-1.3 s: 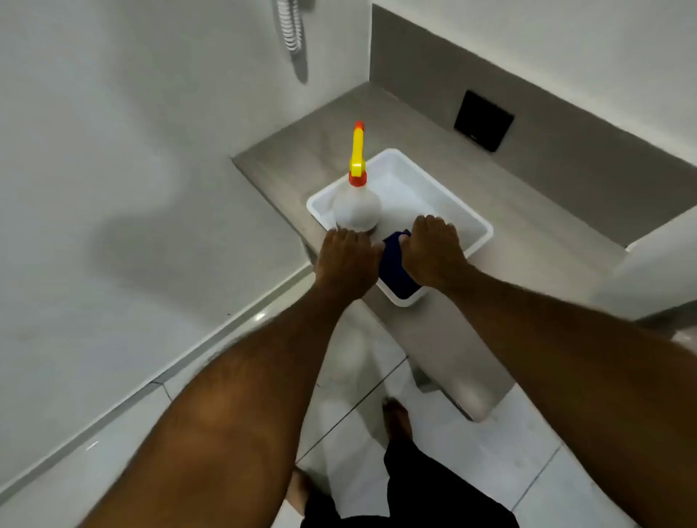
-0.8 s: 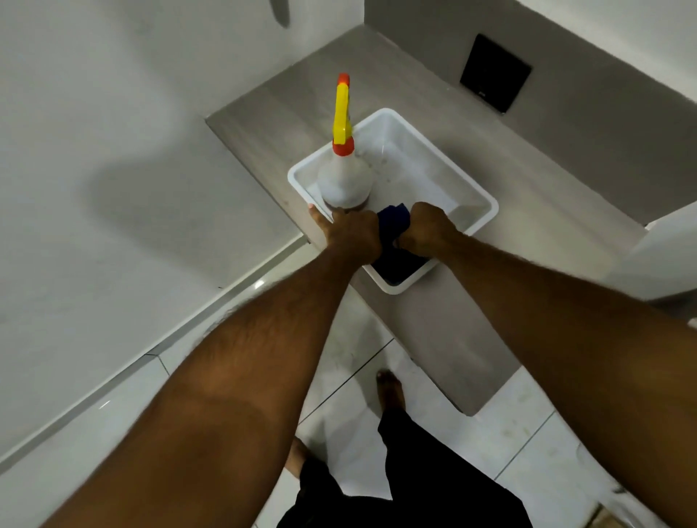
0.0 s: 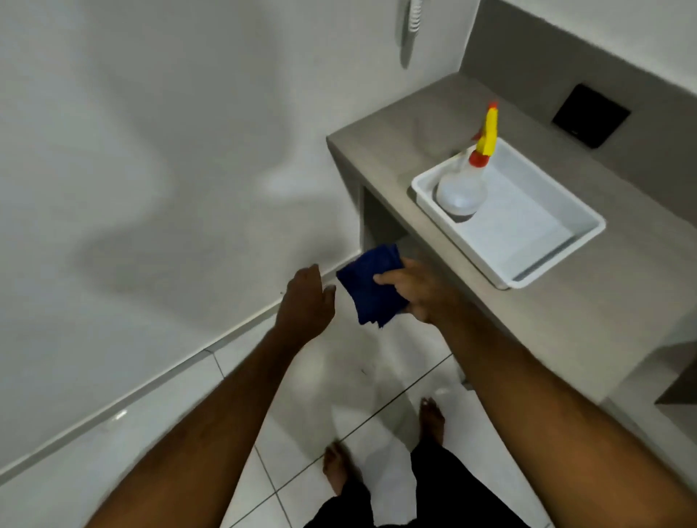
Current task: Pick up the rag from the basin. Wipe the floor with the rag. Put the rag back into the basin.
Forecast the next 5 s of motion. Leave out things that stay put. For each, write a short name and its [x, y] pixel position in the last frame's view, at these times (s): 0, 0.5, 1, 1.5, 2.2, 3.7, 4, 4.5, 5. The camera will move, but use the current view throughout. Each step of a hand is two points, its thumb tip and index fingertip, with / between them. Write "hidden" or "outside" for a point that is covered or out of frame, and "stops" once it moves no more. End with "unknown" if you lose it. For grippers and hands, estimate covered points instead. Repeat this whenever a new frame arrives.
dark blue rag: [372, 283] [389, 360] [397, 365] [371, 367] [396, 357] [393, 373] [349, 416] [356, 293] [415, 265]
left hand: [330, 288]/[313, 267] [346, 386]/[328, 362] [342, 413]/[321, 378] [342, 411]/[321, 375] [343, 409]/[319, 374] [340, 405]/[317, 375] [348, 378]/[329, 386] [358, 309]/[366, 301] [396, 239]/[404, 233]
right hand: [370, 280]/[376, 263] [390, 362]/[389, 354] [384, 376]/[395, 362] [369, 384]/[367, 367] [392, 368]/[391, 353] [397, 388]/[390, 374] [349, 412]/[347, 397] [344, 343]/[364, 273] [433, 263]/[428, 238]

